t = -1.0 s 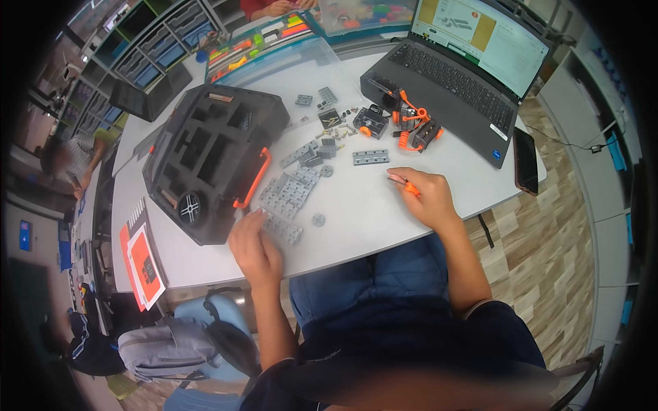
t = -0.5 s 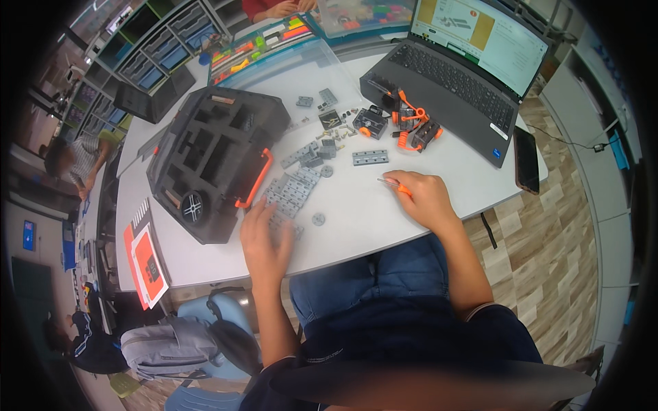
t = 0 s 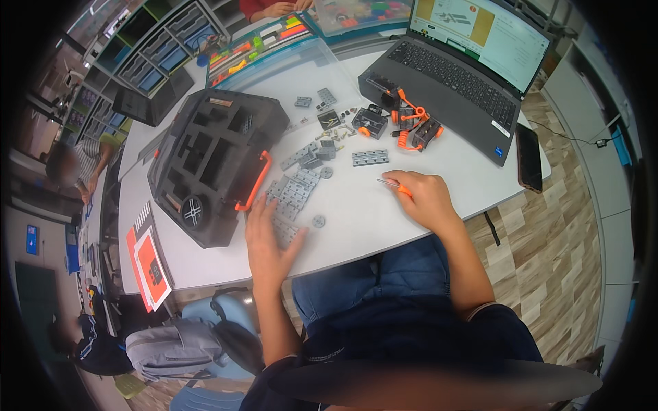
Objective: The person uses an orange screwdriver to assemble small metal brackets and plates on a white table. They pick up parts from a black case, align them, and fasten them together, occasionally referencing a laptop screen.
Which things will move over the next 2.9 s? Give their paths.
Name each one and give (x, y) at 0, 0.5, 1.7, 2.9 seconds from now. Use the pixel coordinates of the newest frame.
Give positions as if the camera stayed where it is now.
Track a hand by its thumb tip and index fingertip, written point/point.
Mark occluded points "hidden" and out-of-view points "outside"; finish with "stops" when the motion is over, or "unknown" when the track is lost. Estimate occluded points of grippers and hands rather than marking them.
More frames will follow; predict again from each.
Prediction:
left hand: (303, 231)/(274, 203) (307, 233)/(275, 199) (308, 235)/(279, 200) (311, 242)/(279, 199)

